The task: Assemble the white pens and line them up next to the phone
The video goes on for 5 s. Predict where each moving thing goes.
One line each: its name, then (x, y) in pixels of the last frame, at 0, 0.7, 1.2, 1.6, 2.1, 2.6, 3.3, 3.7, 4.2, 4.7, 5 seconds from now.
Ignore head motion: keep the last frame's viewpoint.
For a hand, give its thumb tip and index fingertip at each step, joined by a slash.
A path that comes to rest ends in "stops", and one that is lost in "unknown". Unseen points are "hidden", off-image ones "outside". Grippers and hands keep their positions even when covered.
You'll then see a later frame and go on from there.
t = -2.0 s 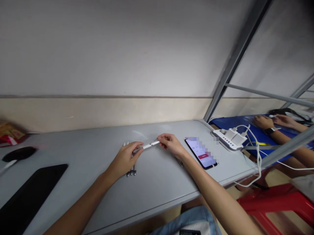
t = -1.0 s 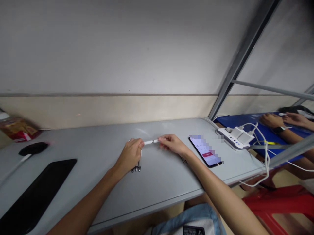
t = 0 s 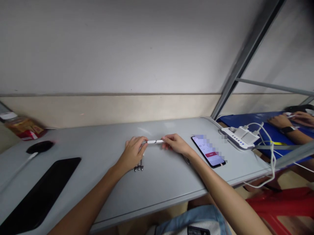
white pen with grey grip: (153, 142) (156, 139) (154, 141) (154, 142) (153, 141) (153, 142) (153, 141) (152, 143) (151, 140) (176, 136) (178, 137)
right hand: (161, 140)/(161, 146) (171, 138)/(166, 137) (165, 141)/(161, 141) (161, 144)/(159, 142) (164, 138)/(164, 146) (162, 144)/(162, 142) (164, 139)/(165, 147) (162, 143)/(161, 145) (162, 137)/(163, 145) (177, 125)/(175, 122) (178, 124)/(177, 120)

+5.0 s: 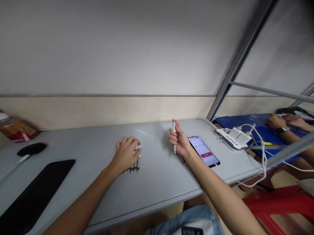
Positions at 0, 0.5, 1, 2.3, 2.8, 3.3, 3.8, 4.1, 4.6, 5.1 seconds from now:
white pen with grey grip: (174, 138) (174, 138) (174, 138) (173, 154) (175, 156) (176, 157) (177, 156) (178, 161) stops
white pen with grey grip: (138, 159) (138, 159) (138, 159) (140, 157) (140, 156) (140, 156) (141, 156) (141, 156) (150, 149) (150, 144)
left hand: (140, 148)/(140, 147) (141, 150)/(142, 146) (141, 149)/(141, 145) (144, 151)/(144, 149) (145, 153)/(147, 150) (146, 154)/(146, 153) (145, 154)/(146, 154) (144, 155)/(147, 153) (150, 151)/(153, 148) (145, 146)/(147, 146)
right hand: (175, 126)/(173, 122) (174, 125)/(173, 123) (175, 125)/(174, 125) (166, 142)/(167, 138) (167, 146)/(165, 140) (170, 145)/(168, 139) (170, 145)/(168, 139) (172, 133)/(172, 132) (154, 146)/(151, 143) (159, 139)/(163, 149)

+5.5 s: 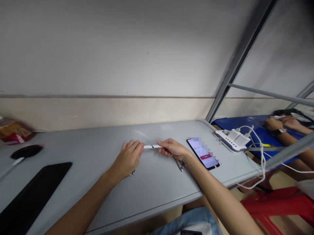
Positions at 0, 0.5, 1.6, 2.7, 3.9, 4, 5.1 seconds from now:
left hand: (142, 150)/(145, 151) (136, 149)/(138, 154) (142, 148)/(143, 152) (139, 148)/(144, 146) (142, 148)/(143, 150) stops
right hand: (157, 142)/(159, 152) (156, 145)/(157, 147) (158, 144)/(156, 146) (165, 142)/(162, 141) (157, 147)/(156, 146) (158, 144)/(158, 149) (156, 151)/(155, 144)

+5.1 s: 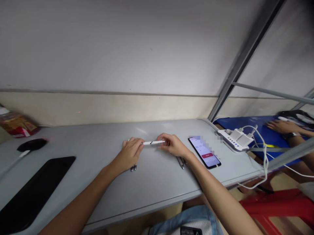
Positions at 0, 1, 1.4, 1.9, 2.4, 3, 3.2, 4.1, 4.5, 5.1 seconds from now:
white pen with grey grip: (149, 143) (176, 138) (176, 137) (175, 137) (170, 149) (174, 156) (175, 158) (176, 161) stops
white pen with grey grip: (135, 166) (135, 166) (135, 166) (135, 166) (135, 166) (135, 166) (135, 166) (135, 166) (135, 166) (141, 155)
left hand: (143, 146)/(146, 147) (138, 147)/(140, 143) (139, 148)/(140, 144) (140, 149)/(141, 144) (141, 149)/(141, 144) (141, 149)/(141, 144) (141, 149)/(139, 146) (95, 149)/(88, 144) unknown
right hand: (158, 148)/(157, 141) (176, 125)/(174, 123) (176, 125)/(174, 121) (175, 125)/(173, 123) (164, 138)/(165, 136) (163, 146)/(166, 141) (165, 146)/(167, 143) (164, 142)/(163, 138) (153, 151)/(150, 146) (145, 151)/(139, 152)

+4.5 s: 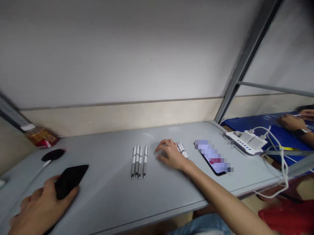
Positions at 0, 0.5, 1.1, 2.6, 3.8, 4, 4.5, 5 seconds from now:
white pen with grey grip: (145, 161) (147, 163) (154, 146) (156, 150) (155, 149) (155, 149) (156, 148) (159, 144)
right hand: (159, 157)/(156, 152) (151, 157)/(146, 159) (162, 144)/(160, 147) (163, 151)/(161, 151) (165, 150)/(162, 150) (163, 151)/(160, 148) (166, 147)/(164, 148) (171, 142)/(169, 142)

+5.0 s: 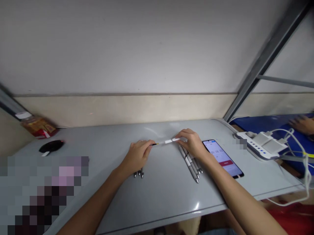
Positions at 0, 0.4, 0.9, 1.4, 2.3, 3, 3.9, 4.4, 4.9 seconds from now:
white pen with grey grip: (165, 142) (163, 144) (161, 149) (160, 148) (161, 148) (158, 148) (191, 142) (191, 143) (188, 146)
left hand: (151, 147)/(156, 146) (152, 148)/(157, 147) (156, 151)/(157, 153) (155, 150)/(157, 153) (155, 150)/(157, 153) (153, 149)/(152, 156) (145, 146)/(145, 142) (148, 150)/(148, 143) (148, 150)/(148, 144)
right hand: (178, 140)/(175, 140) (174, 144)/(171, 142) (170, 148)/(167, 149) (172, 149)/(173, 151) (171, 147)/(171, 152) (169, 149)/(166, 148) (190, 124)/(186, 125) (190, 124)/(186, 125) (186, 126)/(182, 127)

